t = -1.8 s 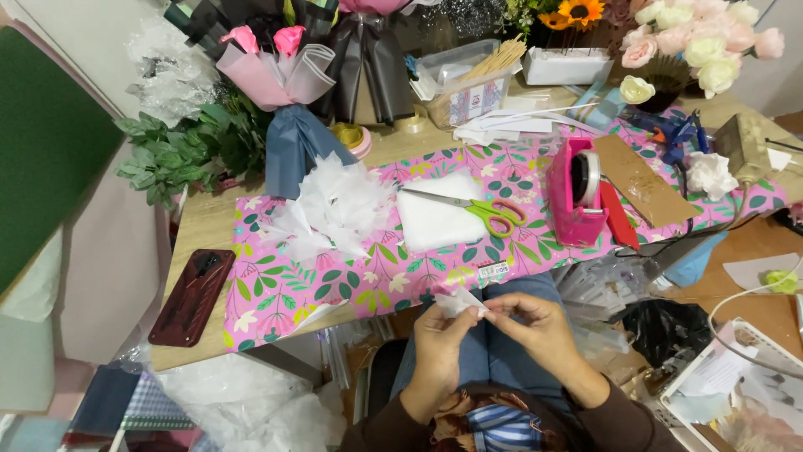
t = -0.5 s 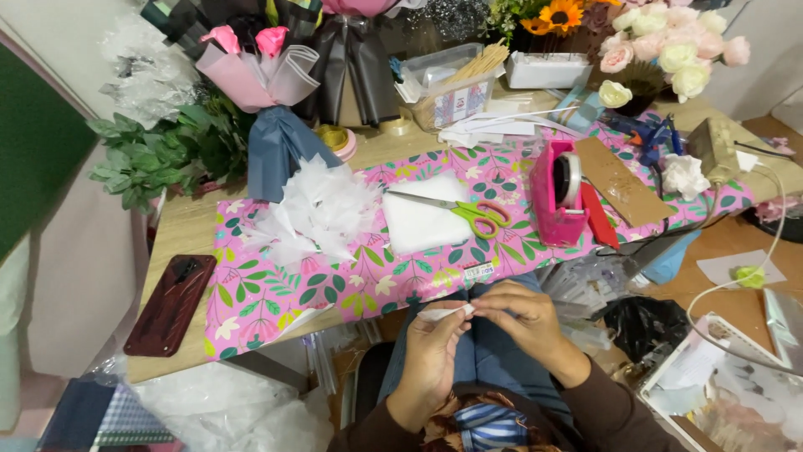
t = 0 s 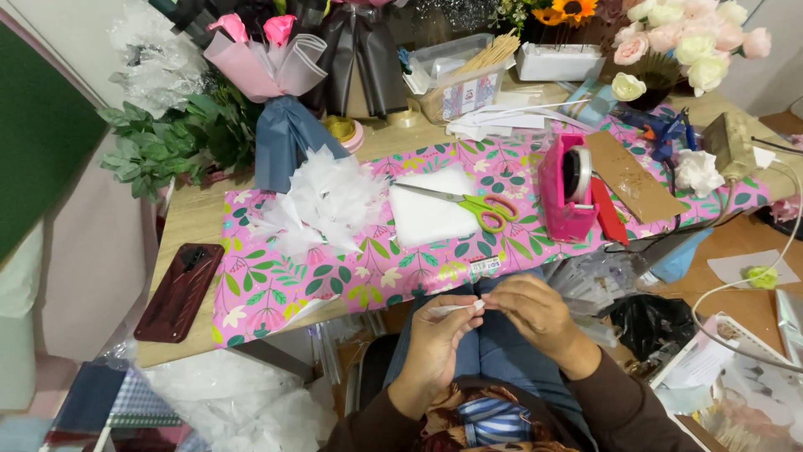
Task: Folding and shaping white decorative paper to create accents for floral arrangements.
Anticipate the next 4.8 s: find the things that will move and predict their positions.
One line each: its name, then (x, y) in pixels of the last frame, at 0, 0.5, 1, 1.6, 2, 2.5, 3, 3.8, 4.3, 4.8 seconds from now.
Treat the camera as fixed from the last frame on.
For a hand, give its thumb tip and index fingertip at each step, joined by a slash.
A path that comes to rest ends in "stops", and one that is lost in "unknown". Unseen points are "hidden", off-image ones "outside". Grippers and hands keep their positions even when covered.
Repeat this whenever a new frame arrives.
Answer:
white translucent paper piece: (460, 308) (466, 311) (465, 312) (474, 313) (486, 310) (528, 248) (569, 237) stops
red utility knife: (607, 210) (607, 210) (607, 210) (607, 210) (607, 210) (601, 201) (604, 179) (615, 190) (612, 190) (604, 205)
left hand: (474, 305)/(474, 303) (481, 310)/(480, 307) (479, 312)/(478, 308) (489, 320)/(499, 310) (507, 315)/(508, 304) (541, 249)/(547, 243) (574, 238)/(583, 233) stops
right hand: (492, 307)/(486, 298) (503, 319)/(494, 309) (495, 311)/(489, 302) (493, 315)/(479, 287) (513, 313)/(505, 287) (602, 202)/(604, 204) (588, 185)/(593, 199) (595, 195)/(590, 194) (596, 210)/(602, 217) (598, 220)/(596, 220)

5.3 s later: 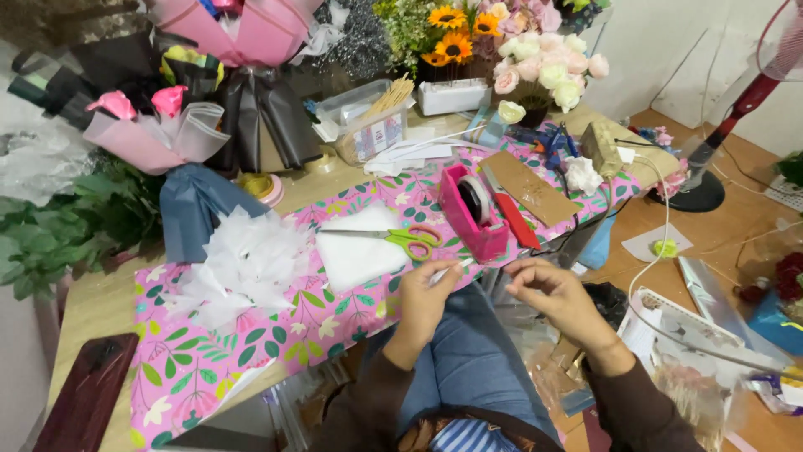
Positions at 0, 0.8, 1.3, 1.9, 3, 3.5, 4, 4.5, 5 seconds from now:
white translucent paper piece: (445, 271) (407, 327) (409, 327) (408, 335) (428, 339) (414, 355) (398, 360) (381, 362) (352, 350)
left hand: (460, 268)/(460, 263) (426, 319)/(425, 310) (423, 326)/(428, 327) (424, 328)/(426, 329) (424, 340)/(428, 339) (431, 348)/(429, 345) (416, 349)/(412, 344) (399, 360)/(401, 353) (368, 338)/(365, 330)
right hand: (507, 290)/(510, 292) (430, 319)/(435, 321) (445, 323)/(437, 308) (445, 316)/(444, 307) (444, 340)/(437, 329) (444, 345)/(436, 335) (432, 343)/(423, 348) (412, 357)/(399, 358) (394, 326)/(386, 316)

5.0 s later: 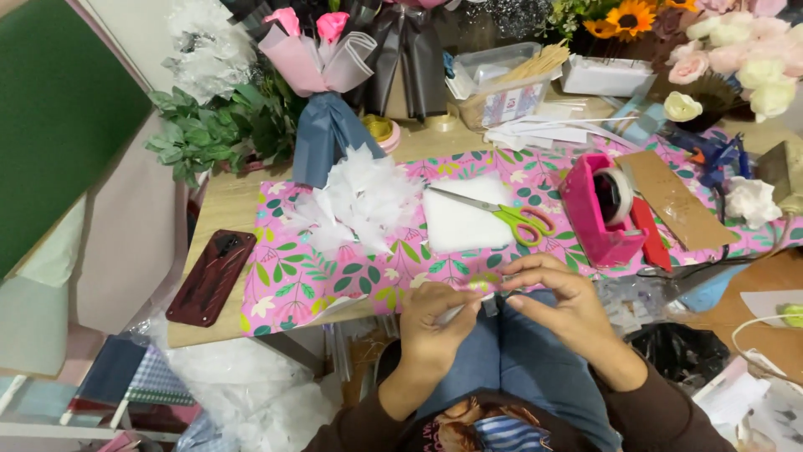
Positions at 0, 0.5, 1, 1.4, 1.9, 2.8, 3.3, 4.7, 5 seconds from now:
white translucent paper piece: (459, 309) (475, 316) (487, 319) (512, 323) (498, 330) (527, 371) (511, 347) (470, 272) (488, 308)
left hand: (478, 303)/(479, 294) (493, 312)/(496, 306) (498, 315)/(503, 312) (503, 325)/(513, 324) (516, 326)/(519, 326) (535, 354)/(551, 364) (534, 419)/(530, 321) (474, 294)/(467, 303) (486, 314)/(485, 310)
right hand: (508, 299)/(502, 287) (504, 310)/(504, 303) (529, 312)/(530, 298) (515, 331)/(511, 315) (522, 328)/(520, 319) (564, 370)/(564, 366) (545, 330)/(544, 331) (510, 312)/(505, 317) (492, 325)/(494, 304)

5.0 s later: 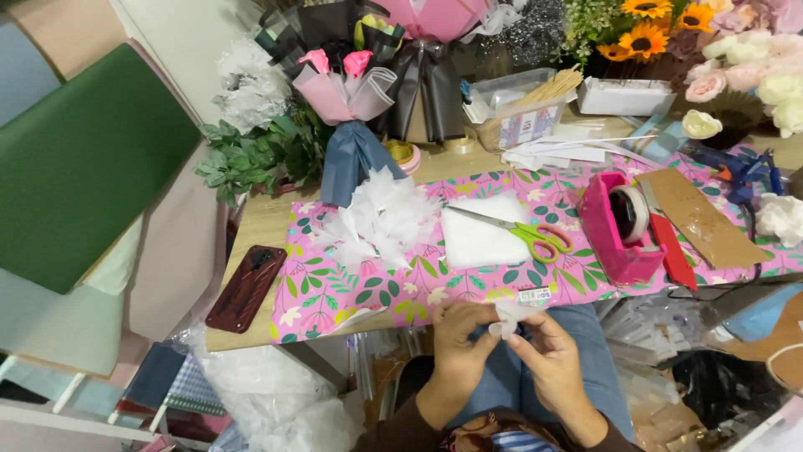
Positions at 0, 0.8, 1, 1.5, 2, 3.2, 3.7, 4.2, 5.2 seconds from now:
white translucent paper piece: (507, 318) (514, 310) (515, 310) (415, 248) (351, 156) hidden hidden hidden hidden
white translucent paper piece: hidden hidden hidden hidden hidden (482, 228) (483, 233) (481, 284) (523, 346)
left hand: (504, 323)/(503, 319) (508, 336)/(494, 305) (508, 337)/(492, 303) (427, 273)/(427, 267) (349, 180)/(350, 178) (483, 261)/(486, 254) (457, 244)/(459, 239) (462, 277)/(487, 261) (507, 335)/(512, 298)
right hand: (512, 336)/(514, 315) (515, 330)/(513, 327) (515, 332)/(515, 331) (531, 325)/(531, 302) (533, 326)/(529, 318) (520, 255)/(522, 220) (538, 240)/(537, 221) (495, 306)/(543, 247) (557, 357)/(542, 356)

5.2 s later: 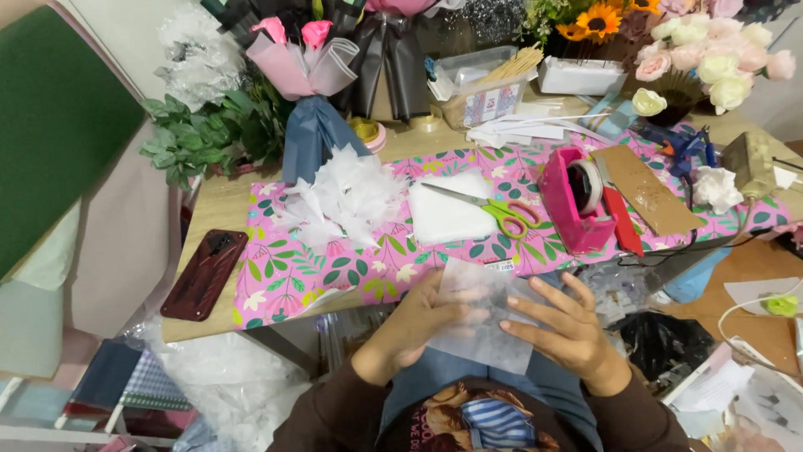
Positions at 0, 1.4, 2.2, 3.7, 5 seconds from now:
white translucent paper piece: (486, 315) (489, 288) (490, 289) (495, 306) (509, 337)
left hand: (470, 306)/(475, 271) (488, 296)/(486, 283) (491, 301)/(485, 286) (495, 316)/(490, 309) (497, 345)/(517, 289)
right hand: (516, 323)/(503, 324) (509, 315)/(509, 296) (498, 313)/(502, 289) (504, 329)/(506, 320) (512, 356)/(500, 351)

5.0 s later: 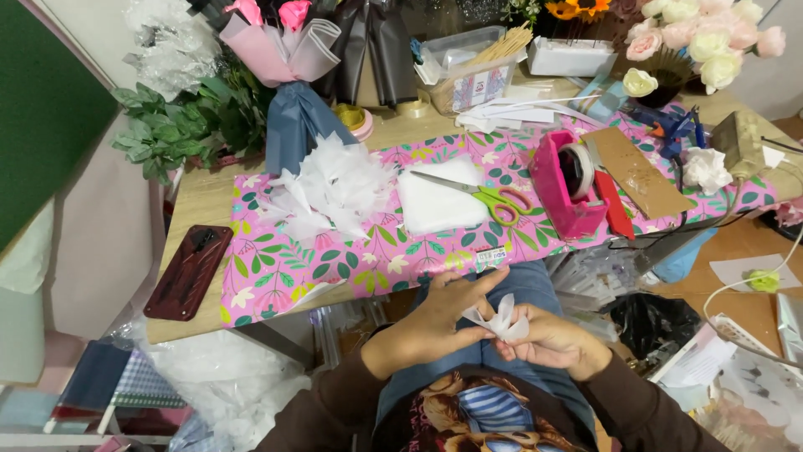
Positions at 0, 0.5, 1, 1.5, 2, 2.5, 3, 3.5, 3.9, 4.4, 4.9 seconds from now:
white translucent paper piece: (499, 321) (493, 317) (473, 291) (484, 298) (484, 277) (484, 274) (493, 285) (492, 283) (493, 283) (513, 271) (529, 260)
left hand: (488, 331)/(507, 273) (459, 296)/(454, 256) (489, 343)/(472, 244) (498, 325)/(492, 285) (493, 282)/(501, 273) (496, 275)/(500, 262) (507, 288)/(510, 274) (503, 288)/(512, 273) (512, 268)/(524, 255) (521, 276)/(524, 262) (526, 269)/(535, 262)
right hand: (503, 340)/(491, 335) (496, 332)/(494, 332) (496, 309)/(501, 285) (500, 309)/(507, 297) (506, 285)/(502, 271) (513, 280)/(506, 273) (518, 284)/(514, 285) (515, 279)/(514, 274) (520, 285)/(519, 285) (522, 277)/(523, 272) (533, 266)/(536, 242)

